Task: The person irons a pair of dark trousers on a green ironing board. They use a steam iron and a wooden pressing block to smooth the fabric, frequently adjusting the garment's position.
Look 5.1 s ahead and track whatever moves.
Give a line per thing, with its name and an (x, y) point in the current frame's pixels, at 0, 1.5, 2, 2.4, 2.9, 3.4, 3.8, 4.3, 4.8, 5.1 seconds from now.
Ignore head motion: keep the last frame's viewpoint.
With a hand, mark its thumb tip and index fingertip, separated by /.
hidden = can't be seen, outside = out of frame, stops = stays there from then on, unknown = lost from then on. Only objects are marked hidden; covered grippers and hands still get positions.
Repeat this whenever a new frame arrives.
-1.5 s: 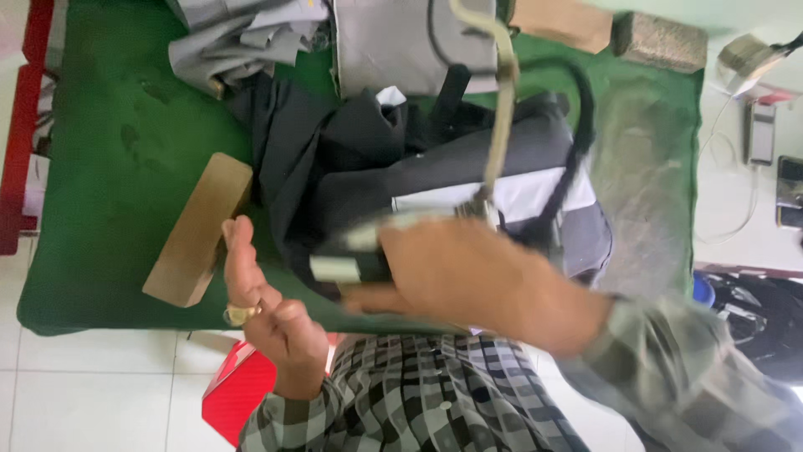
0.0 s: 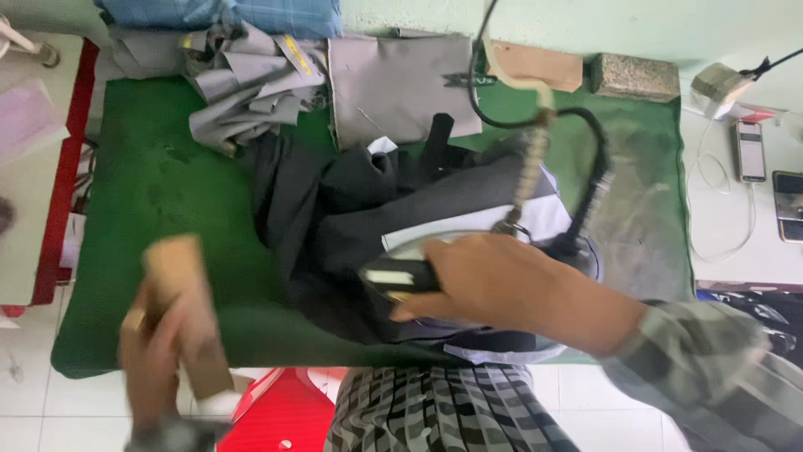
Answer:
steam iron: (470, 276) (679, 240) (552, 298) (524, 315) (586, 244) (638, 218) (676, 241) (666, 179) (605, 168) (616, 177)
wooden pressing block: (188, 316) (475, 269) (351, 298) (375, 258) (361, 281) (403, 273) (447, 240) (530, 224) (243, 267) (204, 271)
left hand: (184, 313)/(165, 293) (505, 306)/(521, 250) (360, 339)/(334, 284) (419, 271)/(422, 219) (396, 305)/(401, 253) (432, 307)/(430, 245) (482, 269)/(491, 220) (553, 255)/(574, 201) (271, 283)/(241, 242) (308, 252)/(300, 279)
right hand: (394, 320)/(443, 283) (598, 220)/(628, 233) (468, 375)/(508, 334) (461, 412)/(495, 360) (492, 247)/(548, 257) (559, 173)/(595, 195) (606, 201)/(636, 224) (624, 154)/(652, 184) (585, 140)/(607, 136) (608, 214)/(592, 246)

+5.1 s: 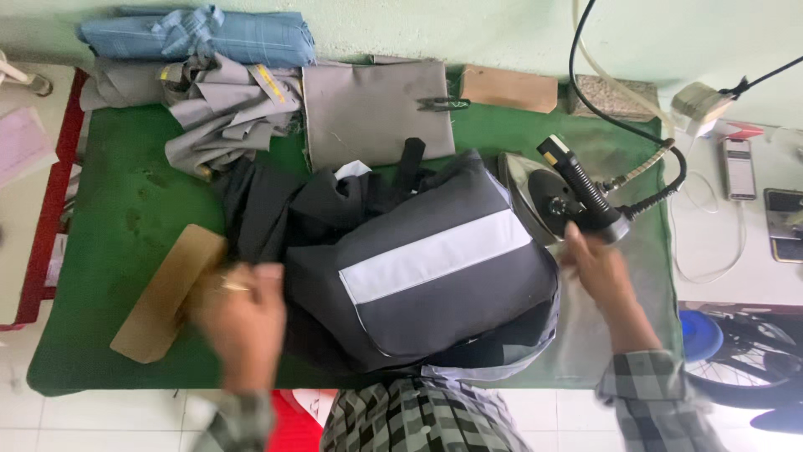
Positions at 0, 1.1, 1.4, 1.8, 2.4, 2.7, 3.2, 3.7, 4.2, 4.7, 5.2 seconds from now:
steam iron: (561, 198) (561, 198) (561, 198) (566, 196) (511, 251) (453, 248) (420, 280) (554, 258) (409, 345) (505, 306) (581, 239)
wooden pressing block: (167, 293) (167, 293) (167, 293) (167, 293) (167, 293) (167, 293) (167, 293) (167, 293) (168, 289) (176, 292) (397, 283)
dark trousers: (389, 257) (376, 255) stops
left hand: (269, 273)/(262, 300) (374, 300)/(342, 255) (379, 325)/(329, 269) (451, 324)/(406, 257) (434, 294)/(386, 242) (330, 284)/(313, 254) (325, 324)/(282, 251) (358, 317)/(319, 252) (229, 288)/(219, 270) (176, 285)/(146, 255) (433, 319)/(443, 266)
right hand: (575, 233)/(562, 265) (440, 234)/(455, 183) (469, 276)/(494, 201) (543, 176)/(572, 184) (469, 271)/(492, 266) (401, 316)/(429, 285) (353, 303)/(394, 288) (516, 238)/(548, 233) (369, 405)/(389, 401) (431, 332)/(464, 310) (529, 202)/(578, 225)

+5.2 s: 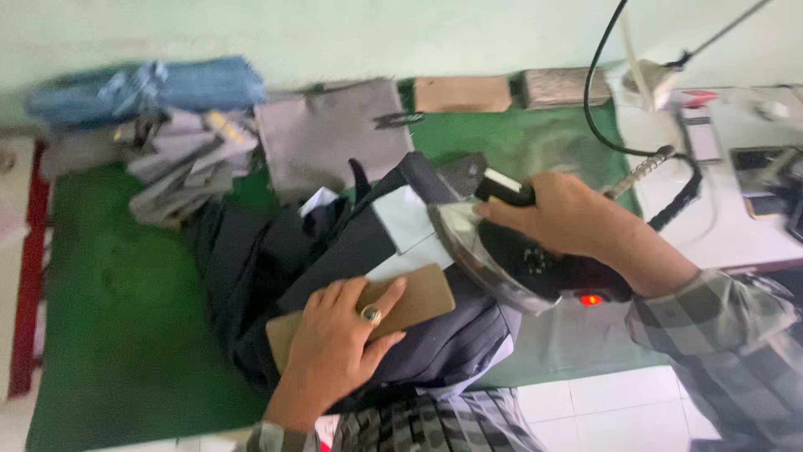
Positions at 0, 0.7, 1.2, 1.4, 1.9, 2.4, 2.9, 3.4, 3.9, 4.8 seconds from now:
steam iron: (527, 249) (512, 315) (556, 322) (616, 311) (520, 204) (512, 195) (512, 195) (512, 195) (512, 195) (433, 267)
wooden pressing block: (361, 316) (321, 345) (437, 249) (428, 264) (383, 325) (131, 354) (124, 359) stops
dark trousers: (351, 270) (351, 270) (351, 270) (351, 270) (351, 270) (362, 291) (346, 331) (361, 326) (365, 305) (342, 307)
left hand: (406, 344)/(408, 291) (345, 376)/(320, 328) (451, 301)/(435, 231) (470, 288)/(475, 228) (412, 353)/(412, 295) (194, 337)/(170, 331) (279, 424)/(271, 438) (299, 311)/(305, 319) (396, 319)/(366, 268) (348, 307)/(322, 277)
right hand: (476, 218)/(528, 232) (481, 361)/(500, 344) (533, 344)/(540, 329) (587, 301)/(596, 291) (494, 186)/(524, 192) (440, 192)/(466, 197) (484, 239)/(491, 235) (501, 270)/(506, 269) (503, 225)/(502, 192) (430, 301)/(454, 276)

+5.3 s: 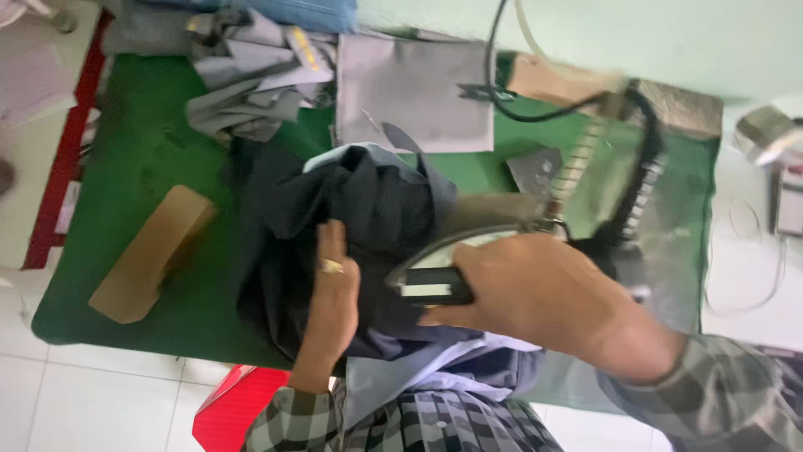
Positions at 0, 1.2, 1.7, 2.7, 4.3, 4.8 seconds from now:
steam iron: (496, 274) (610, 262) (645, 275) (603, 208) (609, 226) (609, 226)
wooden pressing block: (152, 255) (163, 246) (734, 206) (167, 225) (135, 272) (135, 272)
dark trousers: (370, 264) (370, 264) (370, 264) (370, 264) outside outside
left hand: (347, 267)/(331, 232) (200, 269)/(166, 221) (630, 326)/(711, 193) (188, 235)/(171, 219) unknown
right hand: (430, 323)/(490, 290) (579, 212)/(622, 227) (617, 199)/(652, 215) (591, 187)/(605, 166) (175, 379)/(170, 319) (126, 184)/(158, 27)

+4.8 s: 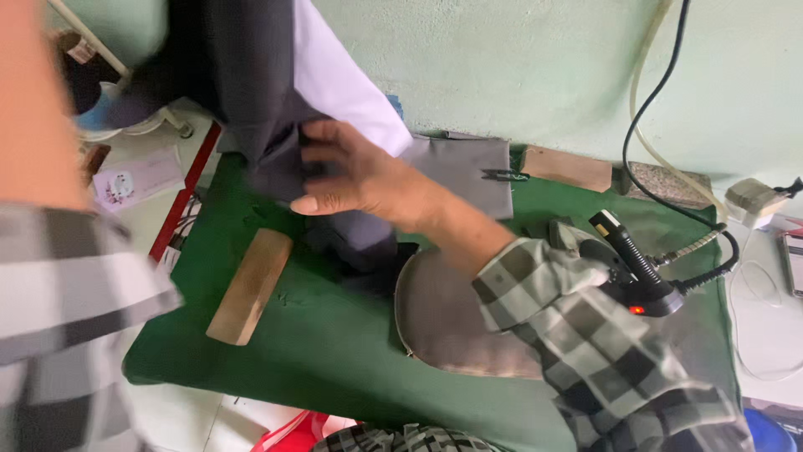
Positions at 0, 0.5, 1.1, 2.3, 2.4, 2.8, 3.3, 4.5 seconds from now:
steam iron: (621, 270) (621, 270) (621, 270) (621, 270) (621, 270) (621, 270) (621, 270) (686, 302)
dark trousers: (295, 126) (399, 147) (484, 248) (463, 255) (463, 256) (465, 262) (477, 260) (482, 259)
right hand: (301, 221)/(311, 139) (603, 78)/(594, 68) (599, 354)/(627, 305) (580, 394)/(589, 346) (583, 386)/(593, 342) (620, 405)/(626, 373) (478, 350)/(482, 294) (686, 279)/(736, 316)

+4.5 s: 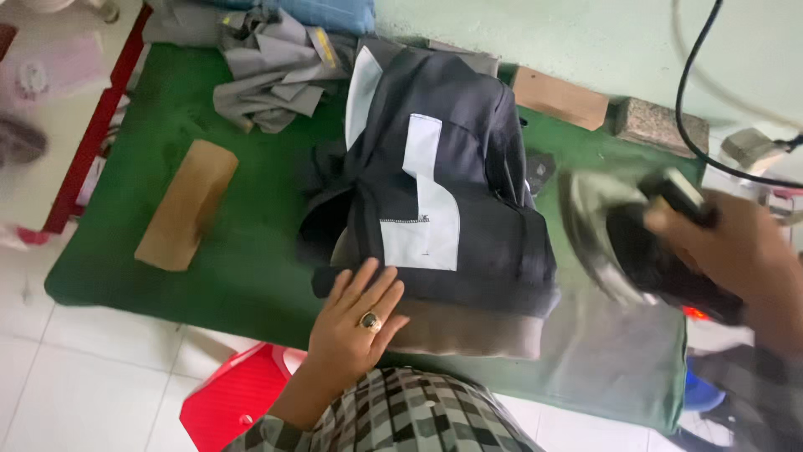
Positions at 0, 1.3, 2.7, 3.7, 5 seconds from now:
steam iron: (646, 245) (391, 240) (471, 300) (521, 249) (550, 331)
dark trousers: (433, 188) (392, 154) (415, 194) (410, 194) (427, 194)
left hand: (407, 320)/(401, 293) (361, 150)/(365, 128) (331, 265)/(324, 294) (326, 265)/(324, 297) (324, 270)/(329, 290)
right hand: (652, 220)/(695, 262) (372, 219)/(433, 236) (433, 343)/(475, 323) (499, 182)/(554, 232) (531, 323)/(557, 330)

